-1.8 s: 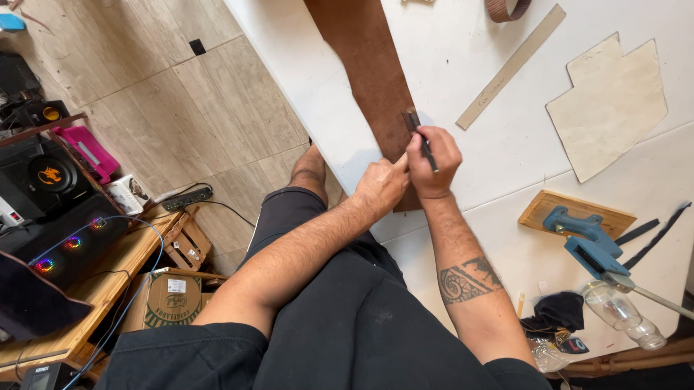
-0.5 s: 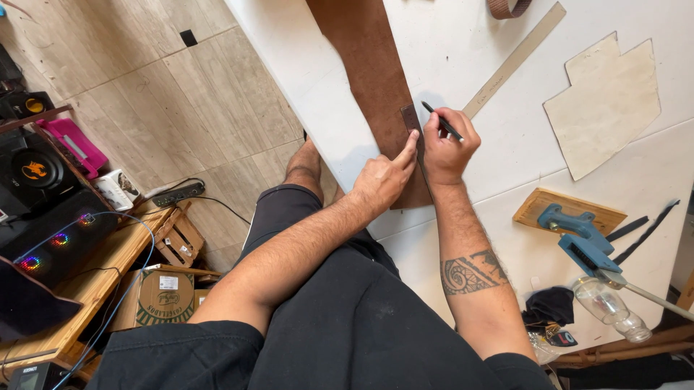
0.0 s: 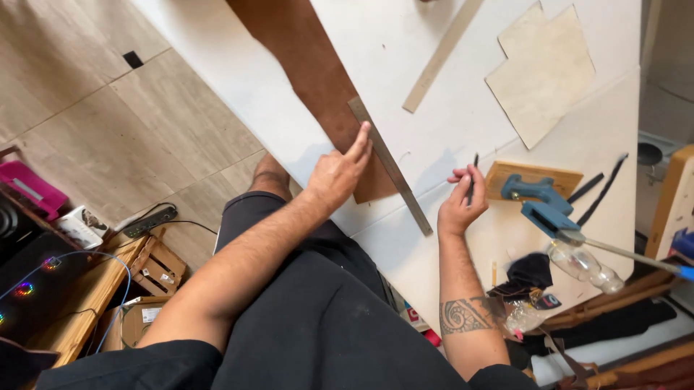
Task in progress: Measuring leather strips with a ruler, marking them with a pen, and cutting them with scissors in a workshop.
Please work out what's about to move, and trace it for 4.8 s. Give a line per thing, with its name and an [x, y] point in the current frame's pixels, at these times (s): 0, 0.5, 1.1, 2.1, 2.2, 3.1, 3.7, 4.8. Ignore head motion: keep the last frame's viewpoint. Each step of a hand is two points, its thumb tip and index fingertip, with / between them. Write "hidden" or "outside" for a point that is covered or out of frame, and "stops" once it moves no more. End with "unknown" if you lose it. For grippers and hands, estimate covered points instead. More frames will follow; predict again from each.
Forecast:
black pen: [473, 180] [436, 212] [479, 228] [438, 223] [436, 220] [432, 222] stops
steel ruler: [390, 166] [390, 162] [429, 165] [441, 160] stops
left hand: [347, 165]/[367, 142] [353, 172]/[372, 145] [350, 179]/[358, 154] [381, 189]/[372, 156] stops
right hand: [469, 176]/[468, 167] [414, 207]/[424, 201] [457, 219]/[468, 214] [426, 205]/[423, 198] [425, 204]/[421, 195] [416, 203]/[417, 206] stops

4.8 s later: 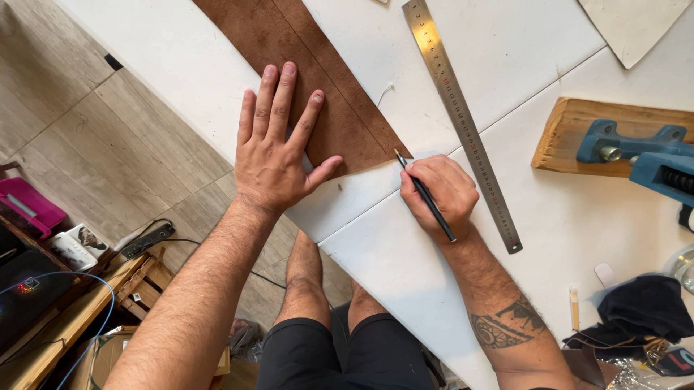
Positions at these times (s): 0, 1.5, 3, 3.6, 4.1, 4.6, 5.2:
black pen: [426, 197] [425, 204] [525, 170] stops
large metal scissors: hidden hidden hidden hidden hidden outside [390, 171]
left hand: [349, 156]/[321, 89] [348, 159]/[321, 90] [339, 166]/[312, 95] outside unknown
right hand: [406, 170]/[408, 171] [416, 180]/[415, 177] [385, 247]/[384, 242] [330, 125]/[398, 86] [343, 132]/[415, 100] [383, 134]/[422, 100] [394, 253]/[382, 203]

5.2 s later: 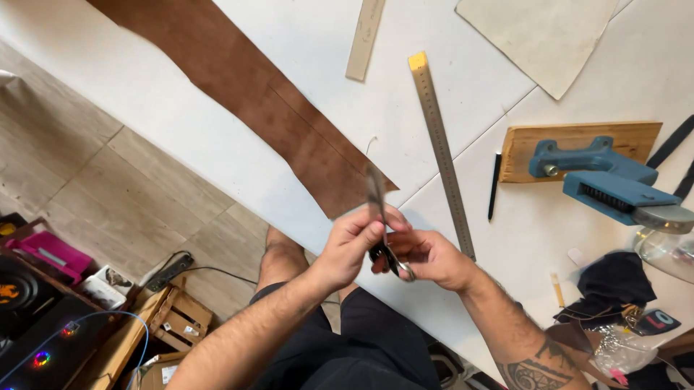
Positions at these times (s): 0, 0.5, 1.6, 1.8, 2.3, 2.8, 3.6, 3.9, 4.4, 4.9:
brown leather strip with rolled end: [260, 97] [260, 97] [260, 97] [260, 97] [260, 97] [316, 129] [330, 141] [330, 142] [338, 145] [344, 147]
large metal scissors: [381, 225] [432, 272] [384, 243] [398, 255] [429, 259] [413, 218] [409, 234] [418, 248] [398, 223] [397, 219]
left hand: [382, 221]/[399, 228] [357, 227]/[356, 221] [325, 227]/[292, 208] [345, 238]/[326, 218] [356, 211]/[346, 191] [367, 226]/[363, 224] [390, 207]/[383, 212] [383, 206]/[376, 227] [389, 206]/[383, 218] [391, 204]/[388, 211]
right hand: [394, 278]/[380, 238] [424, 314]/[422, 279] [389, 271]/[393, 264] [402, 281]/[400, 269] [433, 281]/[431, 274] [417, 246]/[420, 241] [415, 263]/[418, 257] [426, 278]/[416, 257] [403, 250]/[409, 244] [404, 245]/[411, 240]

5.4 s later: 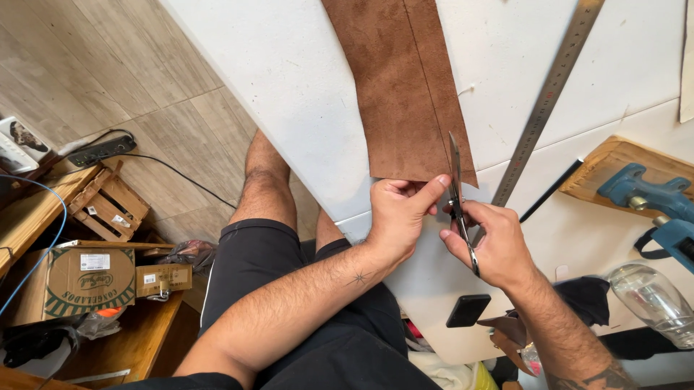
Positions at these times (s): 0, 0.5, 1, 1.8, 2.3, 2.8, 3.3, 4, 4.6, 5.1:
brown leather strip with rolled end: [407, 87] [404, 91] [404, 92] [392, 96] [385, 101] [380, 104] [382, 107] [377, 109] [372, 104] [369, 103]
large metal scissors: [457, 204] [457, 204] [457, 205] [448, 217] [440, 219] [440, 210] [443, 211] [441, 212] [436, 201] [436, 202]
left hand: [449, 177]/[439, 187] [447, 176]/[438, 187] [446, 177]/[438, 184] [394, 174]/[344, 118] [411, 188]/[400, 138] [408, 190]/[396, 141] [408, 190]/[396, 142] [404, 190]/[391, 143] stops
right hand: [443, 229]/[453, 228] [448, 230]/[453, 227] [449, 230]/[455, 228] [440, 242]/[443, 238] [431, 247]/[433, 244] [429, 239]/[436, 240] [436, 241]/[439, 239] [436, 240]/[437, 237] [425, 230]/[431, 227] [429, 229]/[431, 226]

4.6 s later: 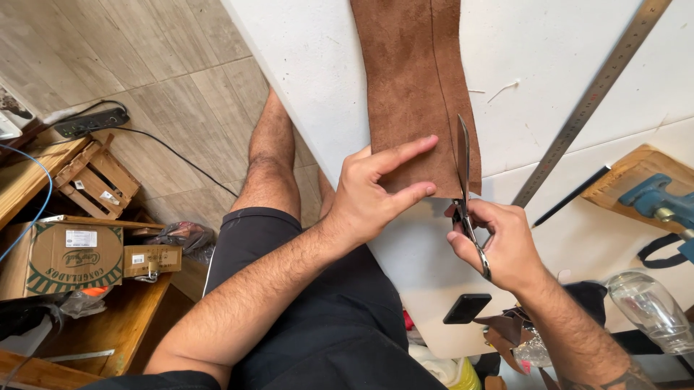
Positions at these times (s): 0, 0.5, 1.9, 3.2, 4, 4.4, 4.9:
large metal scissors: [463, 202] [461, 202] [462, 188] [457, 179] [457, 182] [459, 174] [460, 169]
left hand: [436, 187]/[430, 138] [434, 187]/[429, 136] [432, 190]/[427, 137] [425, 197]/[422, 146] stops
right hand: [449, 230]/[455, 227] [452, 230]/[454, 226] [453, 221]/[458, 219] [448, 215]/[453, 207] [449, 215]/[457, 220] [446, 213]/[453, 208] [446, 206]/[453, 201]

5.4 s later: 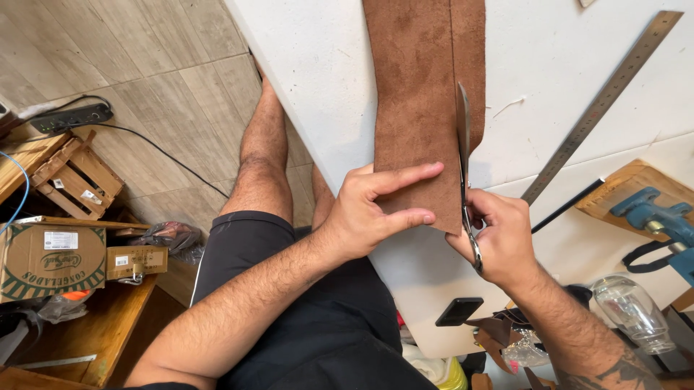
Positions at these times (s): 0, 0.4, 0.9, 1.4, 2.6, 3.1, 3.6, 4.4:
brown leather strip with rolled end: [427, 108] [423, 88] [419, 88] [411, 89] [398, 88] [402, 86] [403, 78] [396, 66]
large metal scissors: [464, 184] [455, 186] [455, 181] [450, 181] [442, 171] [444, 175] [441, 178] [436, 161]
left hand: [435, 218]/[435, 166] [418, 179]/[418, 117] [430, 164]/[425, 93] [423, 169]/[419, 100] [414, 177]/[408, 111] [418, 174]/[412, 107] [413, 153]/[407, 96] [405, 123]/[400, 75]
right hand: [448, 219]/[458, 219] [449, 219]/[455, 223] [441, 219]/[447, 217] [444, 217]/[447, 219] [433, 215]/[433, 210] [438, 213]/[438, 213] [434, 214]/[438, 219] [419, 202]/[425, 202]

